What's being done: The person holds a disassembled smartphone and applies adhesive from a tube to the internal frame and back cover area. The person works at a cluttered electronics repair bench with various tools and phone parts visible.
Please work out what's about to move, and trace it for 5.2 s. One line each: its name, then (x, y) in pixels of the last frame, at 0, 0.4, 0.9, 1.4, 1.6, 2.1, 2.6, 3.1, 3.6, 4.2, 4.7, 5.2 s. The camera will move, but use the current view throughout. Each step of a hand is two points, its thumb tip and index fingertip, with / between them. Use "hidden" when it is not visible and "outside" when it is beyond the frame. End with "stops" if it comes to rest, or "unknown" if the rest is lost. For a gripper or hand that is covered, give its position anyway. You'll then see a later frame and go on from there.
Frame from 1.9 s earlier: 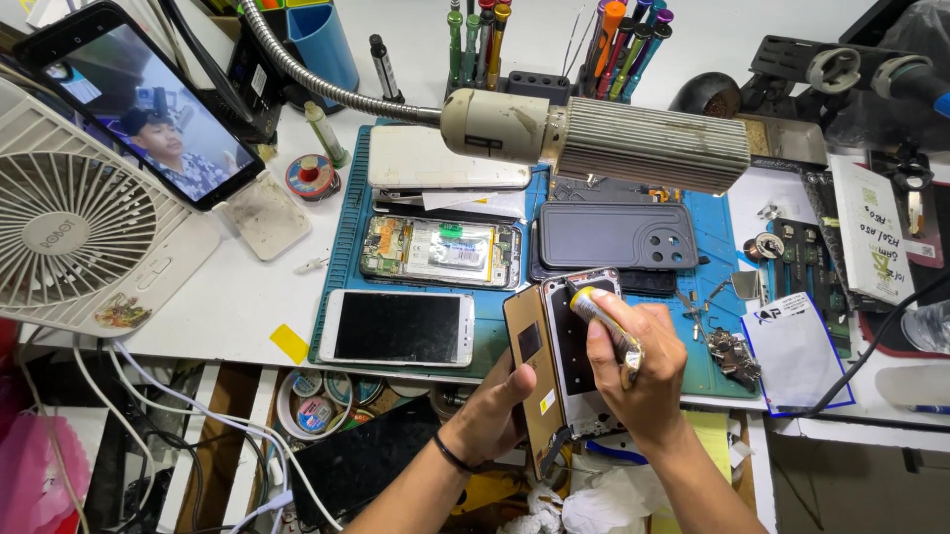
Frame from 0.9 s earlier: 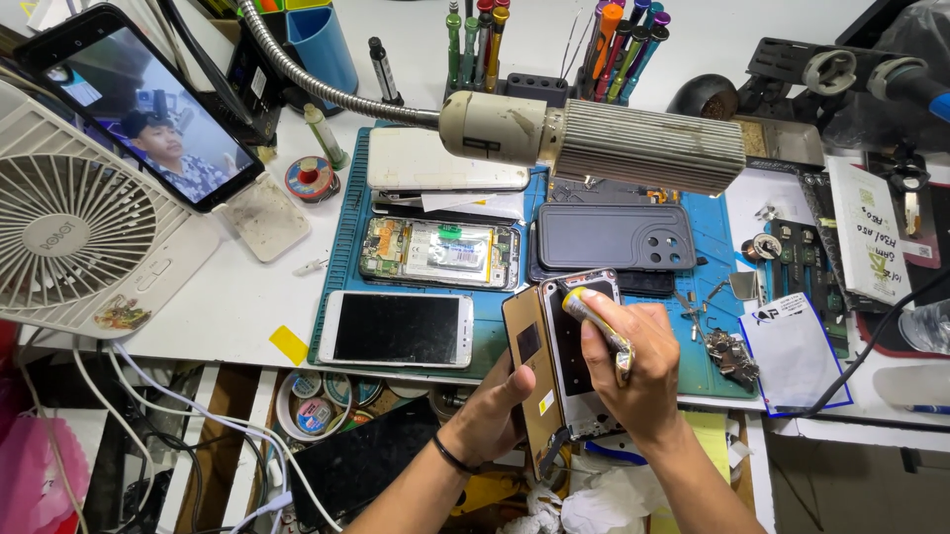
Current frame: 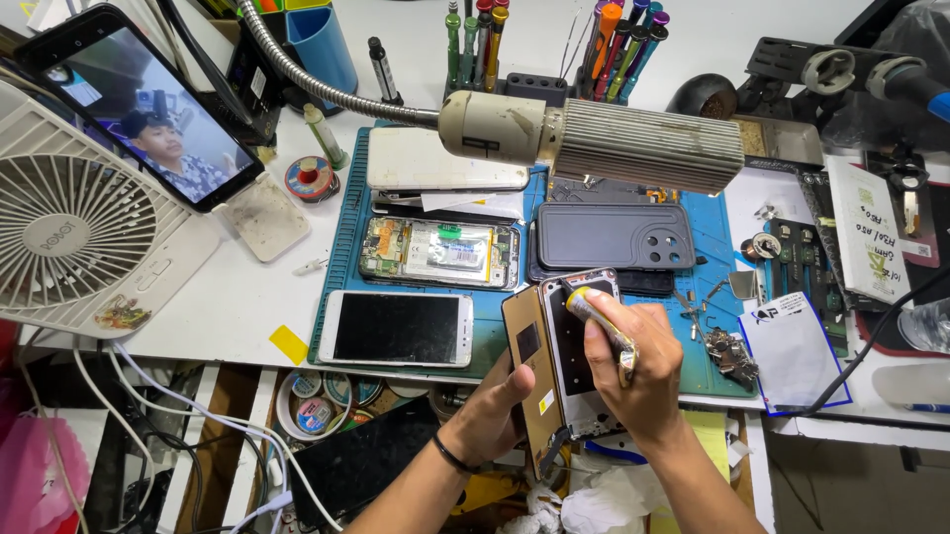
left hand: (521, 372)/(590, 338) (522, 373)/(588, 334) (522, 372)/(586, 333) (523, 373)/(587, 334) (523, 372)/(584, 333) (523, 371)/(590, 340) (528, 375)/(584, 334) (522, 372)/(581, 327) (523, 375)/(580, 333) (522, 375)/(580, 324) (523, 375)/(573, 315) (522, 374)/(573, 319)
right hand: (591, 323)/(590, 297) (591, 321)/(593, 296) (592, 323)/(592, 297) (590, 320)/(593, 296) (587, 322)/(587, 297) (591, 321)/(593, 296) (585, 324)/(585, 298) (580, 326)/(578, 299) (585, 327)/(583, 302) (580, 326)/(577, 299) (575, 327)/(571, 300) (575, 329)/(567, 305)

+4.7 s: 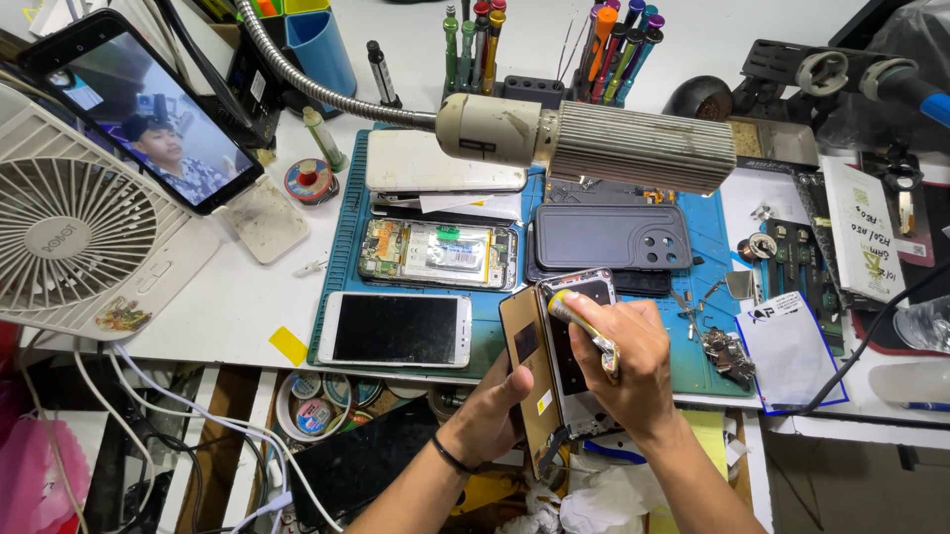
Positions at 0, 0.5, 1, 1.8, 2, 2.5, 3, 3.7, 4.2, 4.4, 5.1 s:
yellow and silver adhesive tube: (588, 328) (587, 331) (590, 325) (590, 328) (589, 329) (616, 327) (654, 406) (616, 422) (615, 424) (624, 421) (624, 413)
left hand: (521, 374)/(571, 315) (520, 372)/(571, 319) (520, 371)/(573, 321) (520, 372)/(572, 316) (520, 371)/(570, 315) (507, 356)/(581, 333) (515, 316)/(591, 314) (510, 291)/(586, 315) (512, 294)/(582, 307) (512, 296)/(580, 308) (507, 288)/(584, 311)
right hand: (572, 326)/(568, 299) (572, 328)/(564, 305) (574, 326)/(570, 299) (573, 327)/(568, 300) (575, 328)/(566, 304) (600, 333)/(598, 302) (633, 410)/(626, 375) (599, 421)/(583, 395) (595, 430)/(582, 404) (610, 425)/(593, 401) (603, 411)/(592, 401)

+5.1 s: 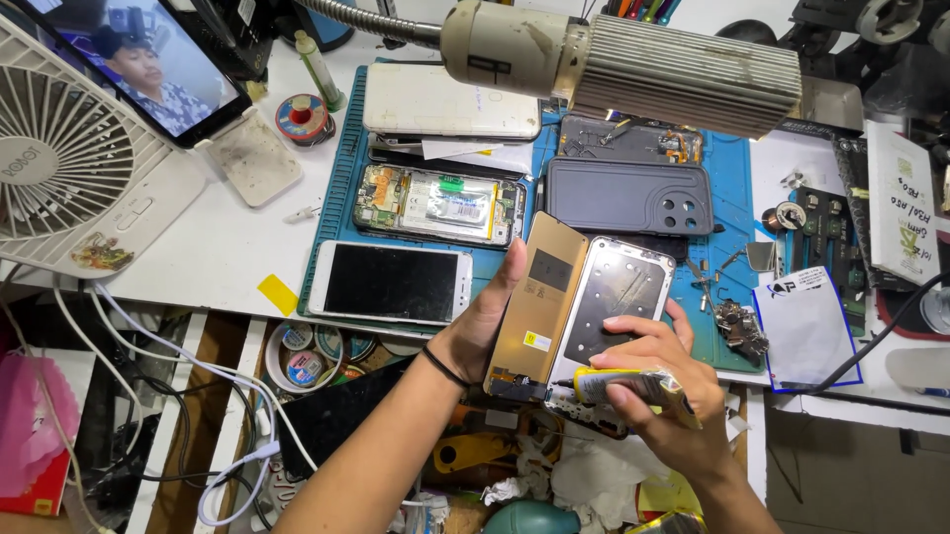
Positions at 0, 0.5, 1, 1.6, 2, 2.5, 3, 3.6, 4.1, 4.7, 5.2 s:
yellow and silver adhesive tube: (631, 386) (618, 388) (618, 387) (621, 383) (621, 381) (624, 378) (625, 377) (628, 374) (629, 371) stops
right hand: (609, 382)/(597, 371) (601, 384)/(590, 372) (600, 385)/(588, 371) (601, 381)/(591, 368) (602, 379)/(592, 365) (602, 378)/(592, 364) (605, 374)/(594, 363) (609, 372)/(596, 359) (611, 368)/(597, 355) stops

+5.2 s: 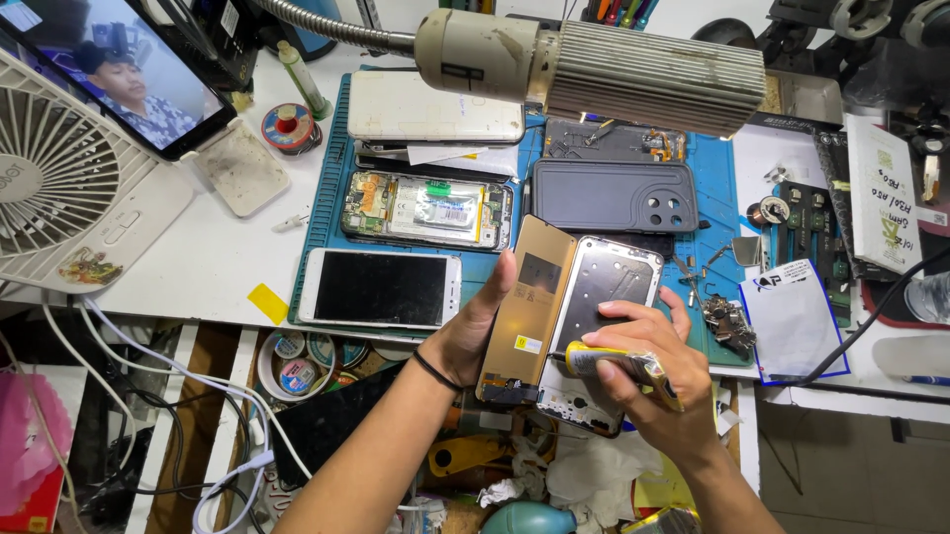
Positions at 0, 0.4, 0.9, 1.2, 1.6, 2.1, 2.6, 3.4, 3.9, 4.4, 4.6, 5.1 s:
yellow and silver adhesive tube: (617, 363) (618, 362) (621, 359) (621, 358) (621, 355) (622, 352) (623, 349) (626, 347) (627, 344) stops
right hand: (601, 361)/(591, 351) (603, 358)/(592, 349) (604, 356)/(594, 347) (605, 355)/(594, 344) (606, 352)/(595, 343) (607, 350)/(597, 339) (608, 346)/(597, 336) (610, 344)/(602, 331) (611, 342)/(600, 329) (613, 339)/(602, 324) stops

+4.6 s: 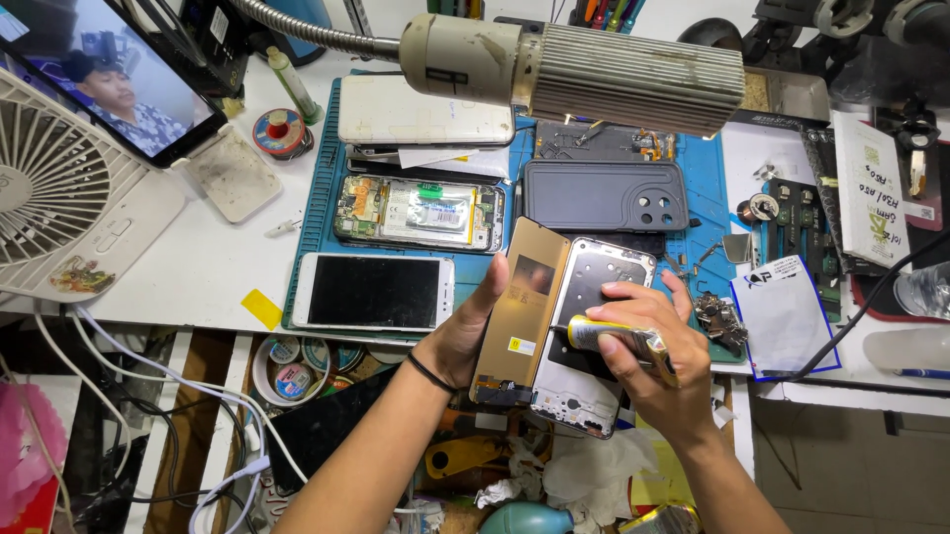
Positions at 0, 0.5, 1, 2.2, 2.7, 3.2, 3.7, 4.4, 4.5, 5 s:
right hand: (603, 339)/(595, 322) (606, 334)/(597, 320) (602, 332)/(599, 314) (597, 344)/(591, 326) (605, 334)/(599, 316) (605, 332)/(601, 315) (606, 328)/(601, 310) stops

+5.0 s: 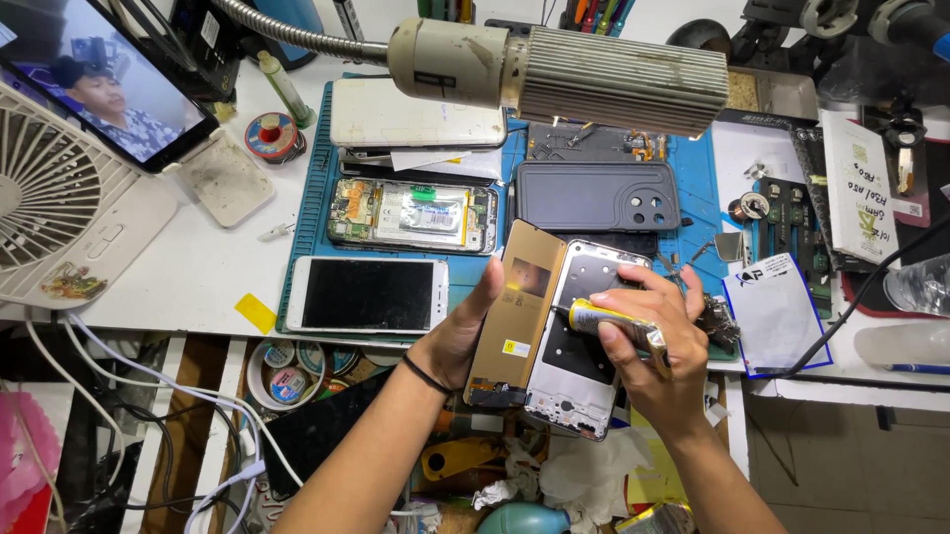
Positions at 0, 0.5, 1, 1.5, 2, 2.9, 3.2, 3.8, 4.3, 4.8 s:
yellow and silver adhesive tube: (617, 323) (618, 322) (616, 319) (616, 324) (617, 319) (621, 312) (621, 308) (619, 309) (623, 302) (620, 314)
left hand: (484, 261)/(564, 276) (484, 259)/(562, 280) (487, 258)/(563, 279) (485, 259)/(562, 281) (488, 258)/(559, 286) (490, 256)/(544, 290) (491, 256)/(549, 292) (484, 264)/(547, 304) (482, 260)/(560, 296) (487, 259)/(552, 288)
right hand: (598, 325)/(597, 305) (601, 323)/(598, 303) (599, 319)/(597, 302) (596, 324)/(595, 304) (599, 318)/(596, 299) (602, 309)/(601, 290) (603, 307)/(602, 289) (600, 313)/(598, 293) (602, 304)/(602, 285) (600, 315)/(598, 296)

